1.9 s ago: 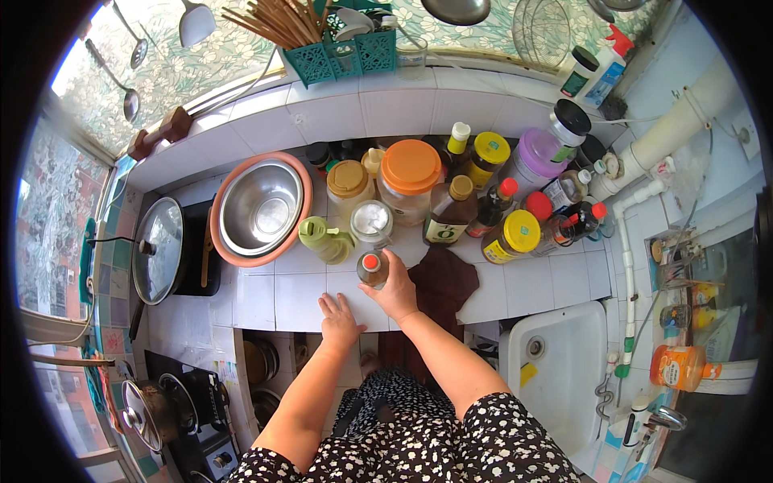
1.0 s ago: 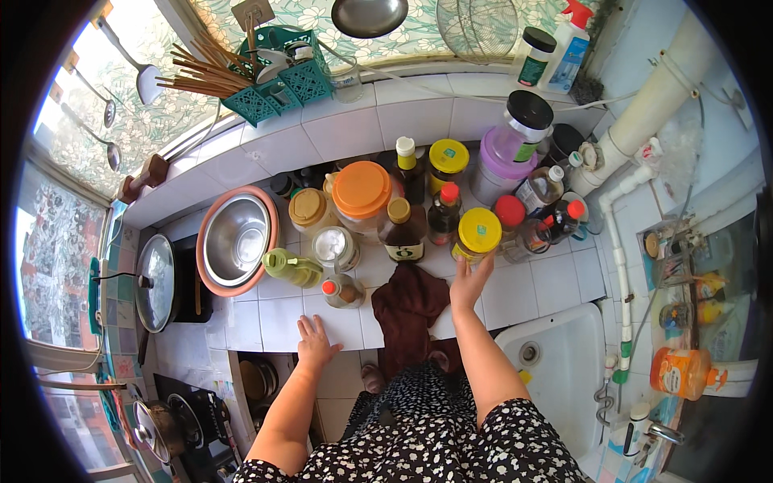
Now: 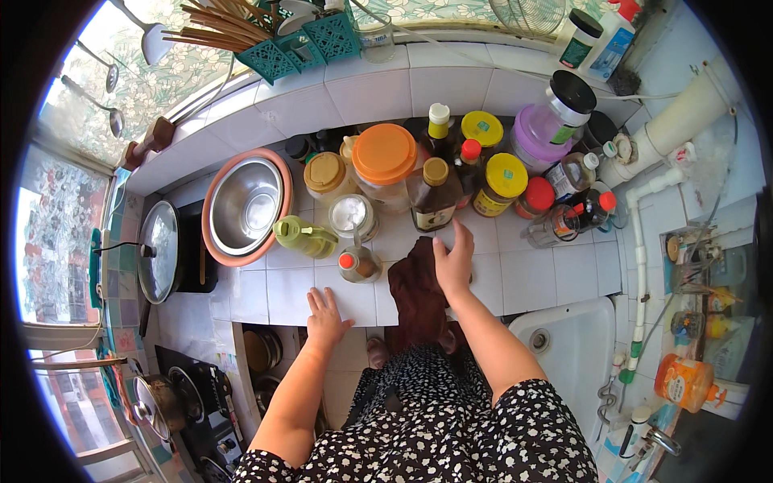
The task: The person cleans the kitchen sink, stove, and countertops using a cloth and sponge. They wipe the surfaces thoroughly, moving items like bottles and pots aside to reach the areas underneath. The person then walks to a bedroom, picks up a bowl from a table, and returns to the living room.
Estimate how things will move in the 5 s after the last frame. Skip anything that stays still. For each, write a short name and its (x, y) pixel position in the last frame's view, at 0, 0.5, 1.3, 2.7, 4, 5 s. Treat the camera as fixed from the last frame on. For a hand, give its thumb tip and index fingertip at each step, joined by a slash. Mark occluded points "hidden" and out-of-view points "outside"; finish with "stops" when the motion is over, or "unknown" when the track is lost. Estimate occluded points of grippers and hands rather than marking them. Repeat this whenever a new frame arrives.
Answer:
dark brown cloth: (419, 290) (474, 265) (573, 271) (578, 280) stops
yellow sponge: (531, 367) (531, 367) (531, 367) (522, 367) (635, 363) (701, 325)
left hand: (352, 323)/(324, 287) (350, 324)/(324, 287) (420, 308)/(417, 270) (443, 312)/(445, 269) unknown
right hand: (432, 243)/(449, 223) (450, 279)/(461, 251) (556, 273)/(572, 254) (508, 369)/(529, 368) (644, 349)/(635, 351) (698, 326)/(708, 321)

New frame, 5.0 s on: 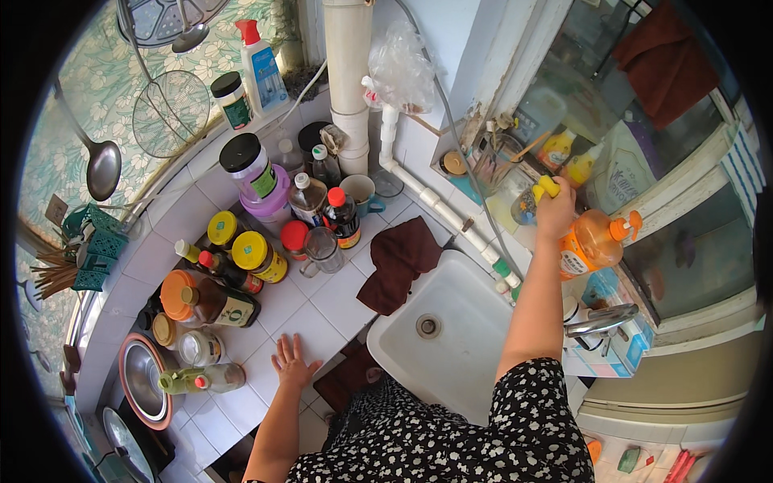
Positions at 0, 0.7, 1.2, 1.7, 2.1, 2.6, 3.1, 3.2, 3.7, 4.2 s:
dark brown cloth: (399, 262) (399, 262) (399, 262) (403, 241) (402, 311) (438, 392) (515, 423) (528, 406) (546, 361) (515, 358)
yellow sponge: (546, 188) (533, 197) (551, 188) stops
right hand: (548, 191)/(556, 177) (531, 201)/(539, 196) (419, 256)/(429, 230) (387, 245)/(393, 222) (394, 327)/(401, 302) (433, 410)/(440, 389) (507, 442)/(517, 427) (518, 422)/(532, 408) (540, 366)/(546, 346) (514, 372)/(518, 353)

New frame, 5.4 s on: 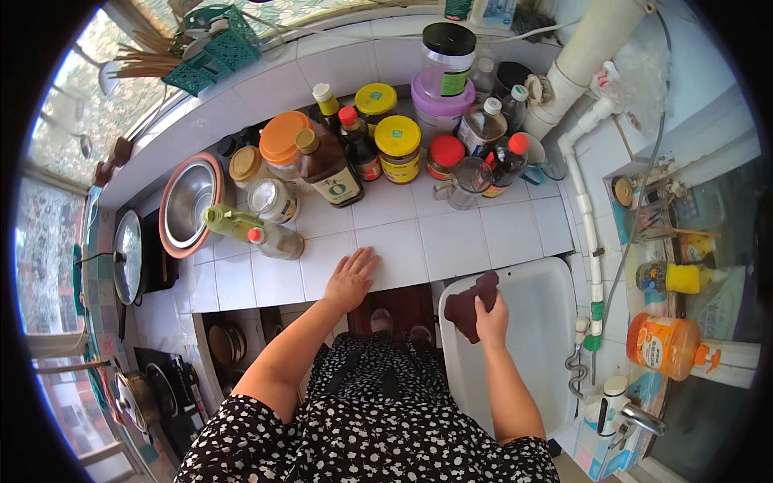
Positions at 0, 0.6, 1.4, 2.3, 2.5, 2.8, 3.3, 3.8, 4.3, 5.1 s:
small clear bottle with red cap: (278, 242) (278, 242) (262, 245) (283, 231) (293, 228) (301, 206) (302, 219) (302, 219) (302, 219) hidden
dark brown cloth: (471, 304) (439, 237) (334, 228) (418, 256) (412, 254) (413, 254) (348, 272) (257, 280) (177, 359) (178, 376)
left hand: (369, 282)/(374, 258) (284, 260)/(250, 247) (281, 258)/(259, 235) (305, 238)/(281, 218) (312, 236)/(287, 215) (323, 218)/(294, 198) (268, 279)/(266, 283) (195, 370)/(209, 376) (200, 403)/(191, 400) (195, 396)/(196, 400)
right hand: (476, 296)/(488, 284) (424, 268)/(422, 245) (326, 252)/(320, 220) (428, 295)/(412, 268) (426, 293)/(408, 268) (427, 293)/(406, 269) (377, 297)/(346, 286) (279, 299)/(256, 291) (193, 365)/(179, 360) (191, 381)/(186, 378)

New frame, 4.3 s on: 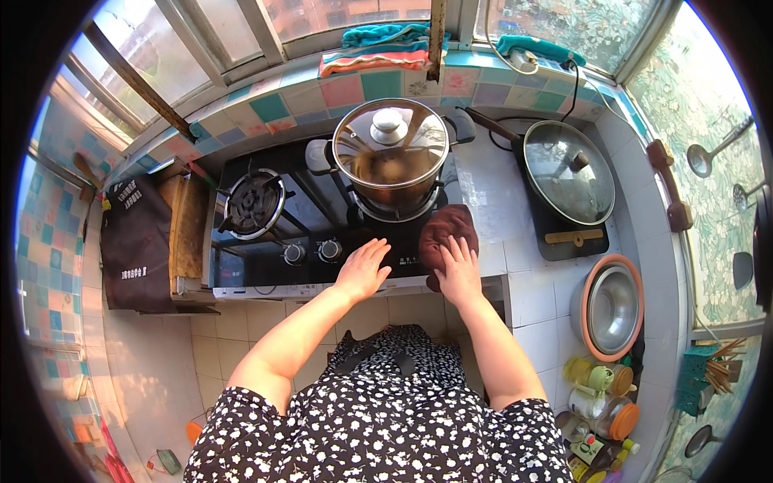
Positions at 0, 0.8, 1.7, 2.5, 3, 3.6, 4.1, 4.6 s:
dark brown cloth: (447, 239) (423, 235) (297, 269) (224, 268) (233, 180) (290, 158) (332, 150) (308, 212)
left hand: (387, 271)/(386, 248) (407, 281)/(389, 261) (313, 277)/(307, 268) (231, 274)/(225, 264) (235, 184)/(238, 176) (287, 161)/(296, 156) (332, 163)/(340, 156) (312, 235)/(317, 226)
right hand: (442, 269)/(447, 244) (422, 267)/(418, 246) (424, 255)/(417, 228) (467, 241)/(489, 231) (467, 249)/(487, 238) (458, 253)/(479, 244) (451, 250)/(472, 237) (446, 243)/(467, 230)

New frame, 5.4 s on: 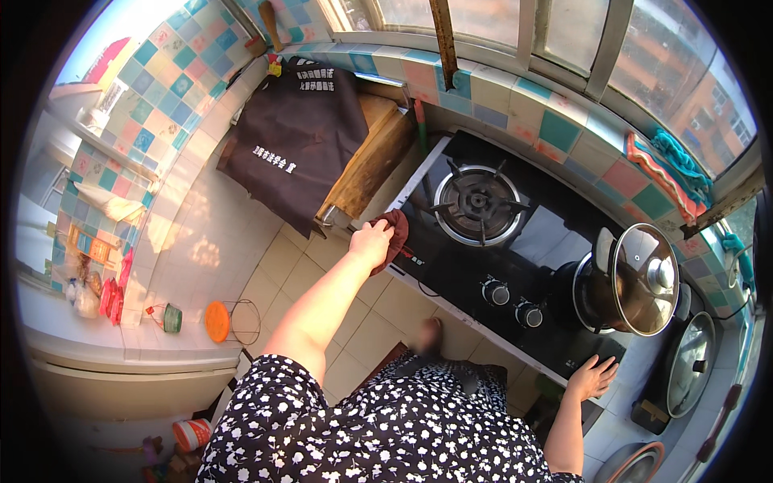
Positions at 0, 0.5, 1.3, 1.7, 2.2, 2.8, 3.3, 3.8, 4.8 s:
dark brown cloth: (386, 238) (399, 234) (493, 338) (576, 357) (587, 368) (606, 344) (572, 404) (598, 451) (621, 366)
left hand: (384, 244)/(391, 232) (404, 246)/(408, 235) (497, 354)/(504, 342) (567, 373)/(582, 365) (573, 382)/(587, 380) (614, 349)/(621, 335) (588, 396)/(588, 393) (594, 376)/(606, 366) (573, 373)/(596, 358)
right hand: (597, 358)/(614, 359) (595, 358)/(613, 359) (579, 388)/(602, 378) (585, 399)/(596, 383) (587, 402)/(596, 391) (577, 432)/(582, 424) (584, 439)/(588, 416) (591, 452)/(609, 445) (611, 359)/(620, 345)

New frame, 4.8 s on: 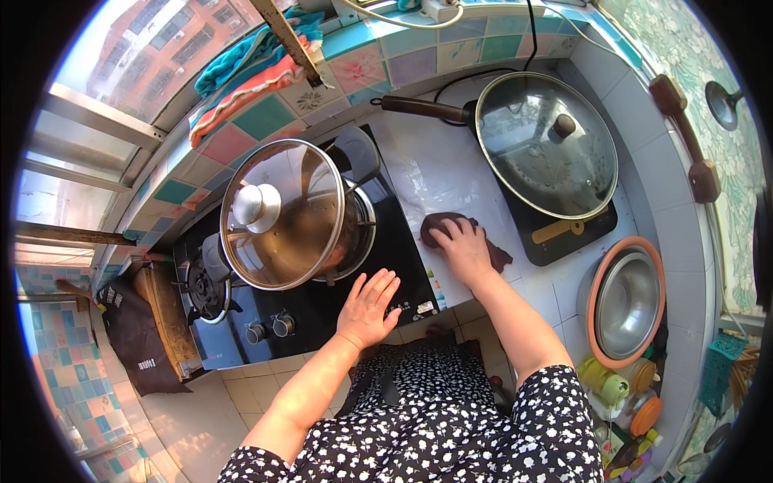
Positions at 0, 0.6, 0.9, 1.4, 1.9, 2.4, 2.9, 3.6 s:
dark brown cloth: (461, 239) (439, 208) (465, 280) (426, 320) (327, 346) (266, 361) (234, 379) (219, 339)
left hand: (396, 312)/(398, 280) (398, 313)/(400, 281) (399, 307)/(400, 276) (311, 350)/(303, 332) (226, 395)/(217, 387) (231, 403)/(221, 394) (227, 394)/(219, 387) (227, 357)/(224, 351)
right hand: (441, 246)/(433, 227) (427, 223)/(412, 210) (454, 302)/(439, 284) (421, 331)/(417, 300) (324, 357)/(322, 323) (263, 370)/(257, 340) (238, 386)/(224, 365) (233, 350)/(218, 345)

